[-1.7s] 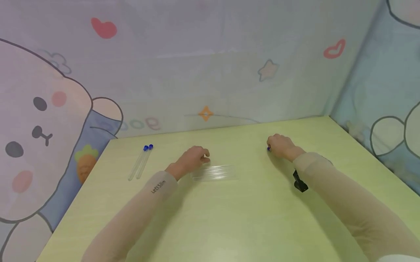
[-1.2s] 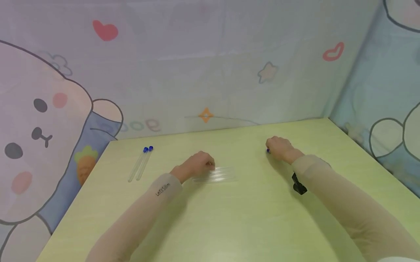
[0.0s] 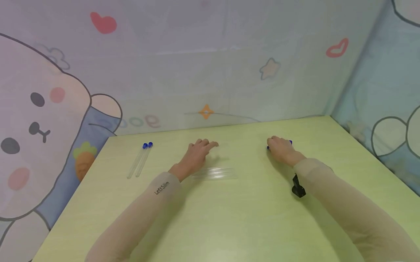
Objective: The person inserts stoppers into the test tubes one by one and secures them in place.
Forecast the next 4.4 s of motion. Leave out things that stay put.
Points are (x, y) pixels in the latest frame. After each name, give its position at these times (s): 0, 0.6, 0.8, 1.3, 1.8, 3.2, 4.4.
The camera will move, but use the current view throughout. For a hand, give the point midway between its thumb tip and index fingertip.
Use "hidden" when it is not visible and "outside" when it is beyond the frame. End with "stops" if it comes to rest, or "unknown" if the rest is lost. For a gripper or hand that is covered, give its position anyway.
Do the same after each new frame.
blue stopper: (268, 148) (262, 140) (258, 138) (245, 139) (238, 143) (234, 144) (235, 141)
left hand: (211, 148) (209, 147) (210, 147) (211, 146) (212, 145) (215, 146) (220, 146)
right hand: (266, 146) (258, 141) (254, 138) (243, 140) (236, 143) (232, 143) (233, 139)

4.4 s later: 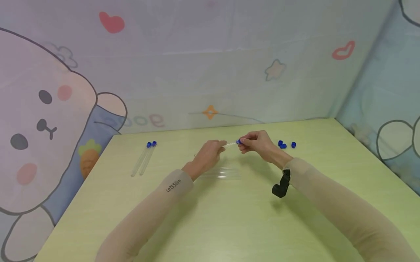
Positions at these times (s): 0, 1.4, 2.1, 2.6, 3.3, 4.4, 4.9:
clear test tube: (218, 148) (220, 148) (220, 148) (221, 148) (221, 149) (221, 149) (203, 145)
blue stopper: (239, 142) (240, 141) (239, 142) (241, 142) (241, 142) (241, 140) (222, 136)
left hand: (223, 146) (225, 146) (226, 147) (228, 147) (228, 147) (226, 146) (209, 143)
right hand: (237, 140) (237, 139) (237, 141) (239, 143) (239, 142) (240, 140) (256, 138)

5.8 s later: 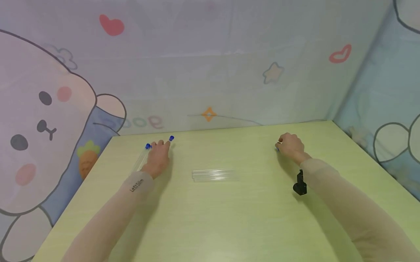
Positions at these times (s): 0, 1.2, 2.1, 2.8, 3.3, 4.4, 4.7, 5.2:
clear test tube: (161, 153) (154, 162) stops
clear test tube: (215, 172) (215, 172) (215, 172) (215, 172) (217, 171) (214, 157) (213, 150) (210, 148)
blue stopper: (171, 138) (158, 146) hidden (161, 146) stops
blue stopper: hidden hidden hidden hidden hidden hidden (275, 139) (262, 133)
left hand: (168, 148) (158, 156) (168, 151) (208, 158) (218, 164) (215, 157) (215, 150) (212, 148)
right hand: (272, 142) (271, 145) (271, 145) (272, 145) (272, 144) (274, 142) (270, 137) (257, 130)

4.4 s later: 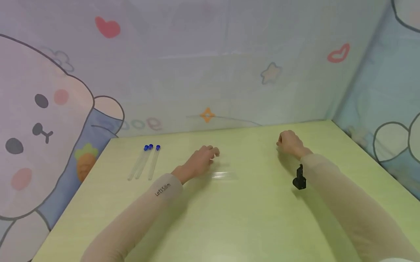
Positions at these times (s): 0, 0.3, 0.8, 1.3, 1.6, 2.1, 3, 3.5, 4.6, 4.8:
clear test tube: (213, 159) (211, 152) (209, 149) (210, 150) stops
blue stopper: hidden (274, 139) (260, 133) (246, 136) (241, 139) (235, 143) (233, 143) (233, 140) stops
left hand: (214, 158) (214, 152) (211, 149) (212, 149) (213, 148) (216, 149) (220, 147) stops
right hand: (273, 143) (268, 137) (255, 130) (243, 136) (238, 139) (234, 144) (232, 142) (233, 139) (234, 137) (236, 135)

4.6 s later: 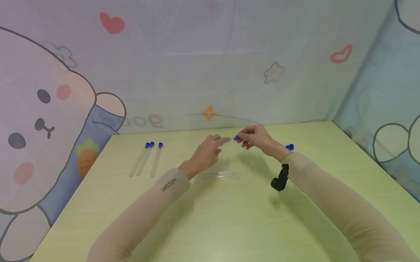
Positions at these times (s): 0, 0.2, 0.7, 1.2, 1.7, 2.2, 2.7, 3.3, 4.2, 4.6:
clear test tube: (215, 148) (214, 147) (204, 146) (187, 148) (170, 151) (160, 156) (155, 160) (152, 161) stops
blue stopper: (236, 138) (235, 137) (223, 136) (204, 136) (182, 137) (169, 141) (164, 143) (159, 145) stops
left hand: (223, 144) (221, 144) (211, 143) (194, 144) (177, 146) (167, 149) (165, 151) (164, 153) (203, 155) (216, 165)
right hand: (235, 135) (237, 134) (253, 131) (274, 136) (282, 143) (283, 145) (278, 145) stops

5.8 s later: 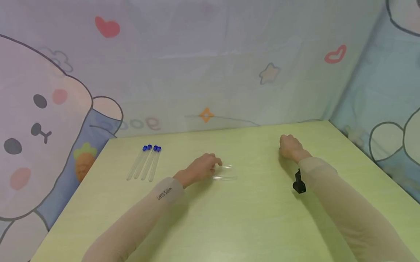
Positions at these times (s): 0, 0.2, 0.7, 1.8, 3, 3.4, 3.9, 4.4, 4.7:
clear test tube: (214, 167) (212, 163) (209, 160) (211, 152) (212, 150) (212, 150) (212, 151) stops
blue stopper: hidden hidden hidden (253, 135) (235, 144) (236, 144) (236, 145) (235, 145) (239, 144)
left hand: (216, 166) (214, 163) (212, 159) (216, 151) (219, 149) (220, 148) stops
right hand: (277, 145) (278, 146) (277, 146) (250, 134) (234, 144) stops

